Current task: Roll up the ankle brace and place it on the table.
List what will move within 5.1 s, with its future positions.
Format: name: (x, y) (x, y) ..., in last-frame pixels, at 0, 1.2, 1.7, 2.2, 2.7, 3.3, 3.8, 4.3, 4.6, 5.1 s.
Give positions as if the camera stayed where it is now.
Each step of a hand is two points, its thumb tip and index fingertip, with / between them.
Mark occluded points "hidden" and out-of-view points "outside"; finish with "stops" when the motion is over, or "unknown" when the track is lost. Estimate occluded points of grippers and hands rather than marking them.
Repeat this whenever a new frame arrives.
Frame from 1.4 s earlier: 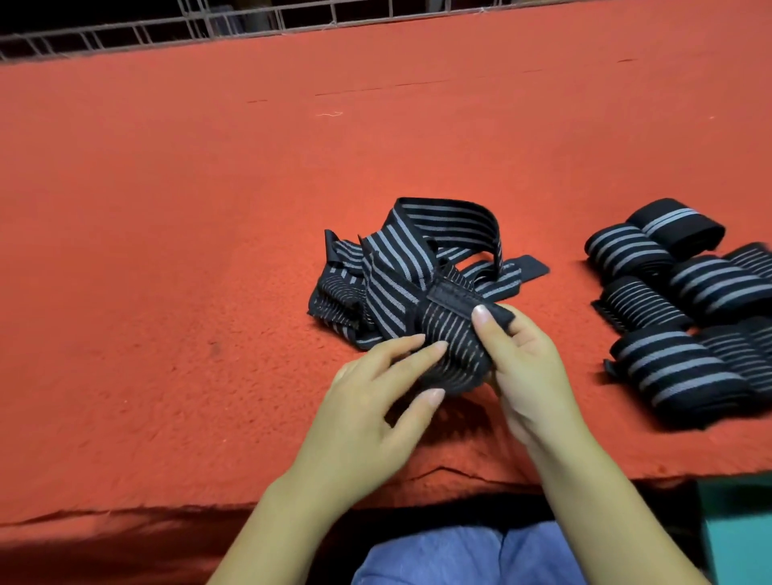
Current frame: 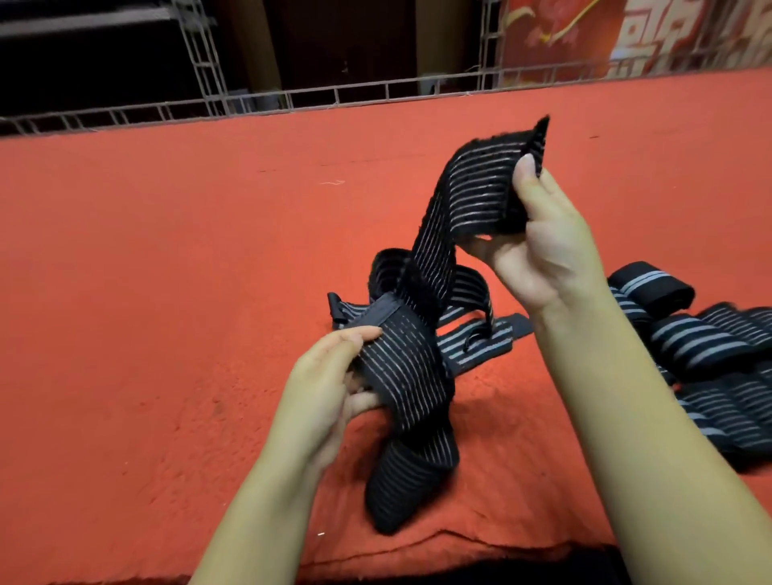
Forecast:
black ankle brace with thin stripes: (416, 338) (411, 444) (432, 407) (420, 475) (468, 442) (464, 445) (467, 447) (469, 444) (468, 445) (471, 404)
left hand: (363, 340)/(386, 337) (411, 397)/(406, 420) (366, 343)/(394, 366) (402, 373)/(419, 358) (371, 362)/(382, 347) (408, 377)/(402, 330) (423, 394)/(423, 321) (446, 398)/(453, 340) (438, 376)/(451, 339) (449, 298)/(456, 290)
right hand: (515, 159)/(489, 153) (407, 344)/(412, 339) (472, 285)/(479, 289) (434, 358)/(438, 358) (502, 340)/(478, 343) (465, 354)/(472, 342) (482, 360)/(477, 343) (479, 361)/(481, 343) (469, 367)/(494, 343) (473, 314)/(494, 300)

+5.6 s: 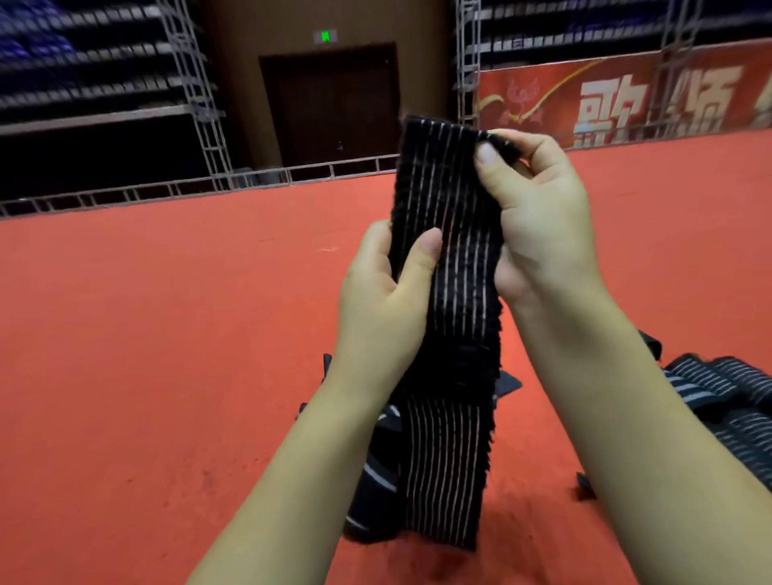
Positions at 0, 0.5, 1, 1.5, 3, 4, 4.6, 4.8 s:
black ankle brace with thin stripes: (449, 314) (438, 380) (428, 423) (434, 422) (418, 424) (414, 436) (434, 419) (443, 418)
left hand: (430, 227)/(432, 230) (401, 255)/(429, 287) (386, 294)/(403, 372) (397, 327)/(416, 347) (397, 354)/(407, 358) (395, 359)/(412, 381) (426, 368)/(423, 367) (441, 376)/(441, 372)
right hand: (470, 155)/(482, 146) (445, 278)/(457, 270) (444, 351)/(453, 342) (460, 341)/(441, 325) (427, 366)/(424, 355) (432, 381)/(412, 366) (447, 367)/(440, 364) (449, 363)/(444, 363)

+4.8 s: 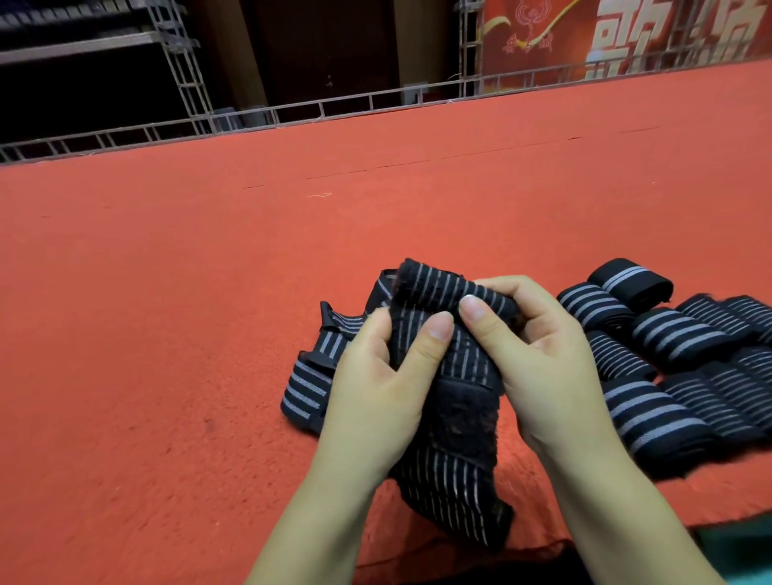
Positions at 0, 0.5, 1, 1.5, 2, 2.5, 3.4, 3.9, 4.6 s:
black ankle brace with thin stripes: (454, 362) (430, 371) (432, 380) (443, 371) (466, 338) (472, 277) (450, 354) (425, 375) (455, 336)
left hand: (453, 316)/(450, 313) (397, 285)/(399, 348) (415, 301)/(419, 321) (425, 316)/(434, 316) (447, 348)/(443, 356) (376, 322)/(389, 319) (426, 300)/(451, 320) (404, 297)/(425, 322) (452, 328)/(443, 316)
right hand: (460, 302)/(455, 303) (442, 331)/(440, 315) (449, 328)/(420, 316) (451, 314)/(452, 304) (505, 254)/(512, 242) (500, 213)/(498, 203) (469, 290)/(465, 272) (445, 304)/(423, 293) (472, 302)/(471, 286)

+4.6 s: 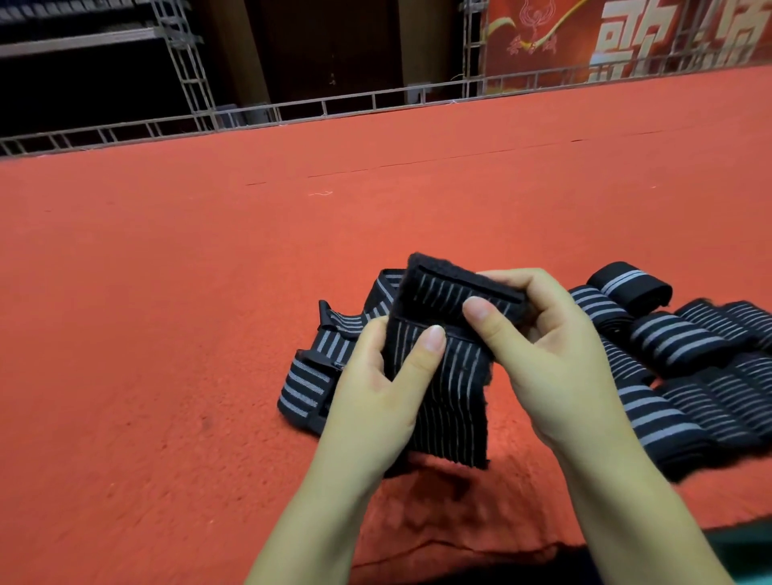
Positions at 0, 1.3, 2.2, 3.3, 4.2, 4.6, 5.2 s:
black ankle brace with thin stripes: (451, 338) (427, 369) (450, 345) (424, 365) (446, 353) (430, 372) (434, 367)
left hand: (448, 329)/(441, 317) (407, 309)/(433, 329) (425, 350)/(440, 346) (413, 317)/(430, 351) (427, 349)/(443, 363) (394, 332)/(445, 353) (412, 349)/(437, 339)
right hand: (469, 303)/(468, 287) (436, 327)/(420, 325) (490, 317)/(473, 295) (440, 357)/(432, 316) (466, 358)/(465, 306) (454, 390)/(432, 356) (457, 362)/(441, 325)

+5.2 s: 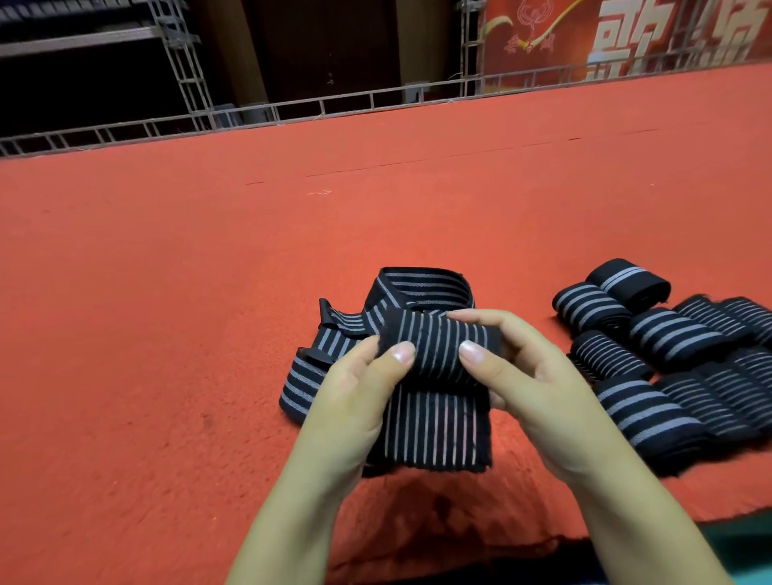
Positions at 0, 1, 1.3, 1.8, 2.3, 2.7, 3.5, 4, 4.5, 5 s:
black ankle brace with thin stripes: (437, 362) (446, 373) (470, 363) (543, 343) (568, 360) (570, 370) stops
black ankle brace with wide gray stripes and reddish tab: (304, 387) (304, 387) (304, 387) (304, 387) (304, 387) (304, 387) (359, 408) (406, 401) (405, 452) (420, 448)
left hand: (415, 344)/(438, 335) (417, 356)/(444, 340) (440, 352)/(448, 326) (537, 343)/(532, 344) (564, 353)/(566, 355) (563, 351)/(539, 342) (321, 390)/(292, 352) (310, 367)/(315, 370) (311, 376)/(321, 381) (328, 384)/(341, 364)
right hand: (459, 356)/(442, 320) (469, 349)/(450, 335) (487, 366)/(476, 338) (578, 380)/(601, 347) (625, 374)/(634, 349) (611, 373)/(623, 349) (381, 418)/(379, 396) (465, 380)/(469, 357) (453, 386)/(462, 377) (445, 366)/(437, 336)

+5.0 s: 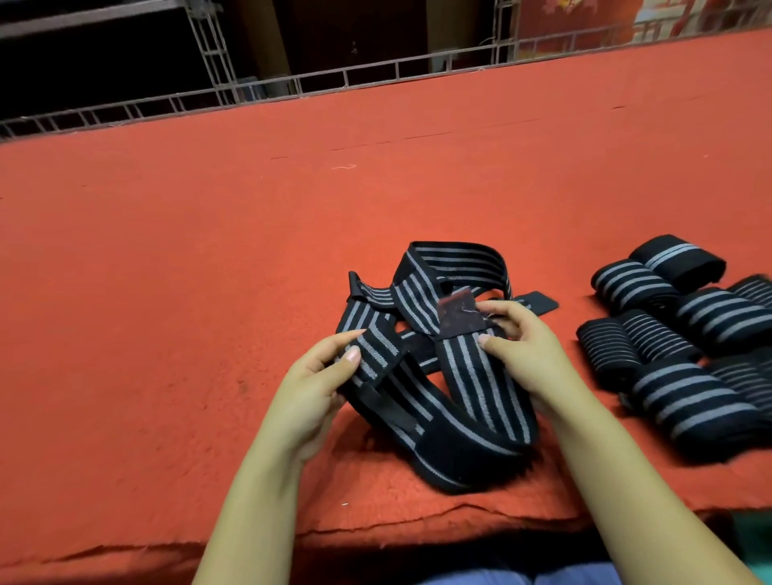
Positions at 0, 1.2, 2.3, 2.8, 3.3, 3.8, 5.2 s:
black ankle brace with wide gray stripes and reddish tab: (449, 422) (450, 426) (412, 316) (377, 301) (389, 338) (418, 395) (420, 408)
black ankle brace with wide gray stripes and black tab: (446, 277) (446, 285) (525, 152) (442, 254) (527, 307) (469, 353) (461, 369)
left hand: (362, 354)/(375, 335) (410, 344)/(410, 344) (391, 221)/(383, 244) (343, 175)/(348, 172) (361, 272)/(360, 270) (421, 275)/(435, 275) (436, 297)/(448, 286)
right hand: (478, 341)/(472, 311) (447, 337)/(447, 330) outside (455, 128)/(449, 112) (559, 228)/(542, 226) (475, 274)/(465, 279) (458, 293)/(450, 284)

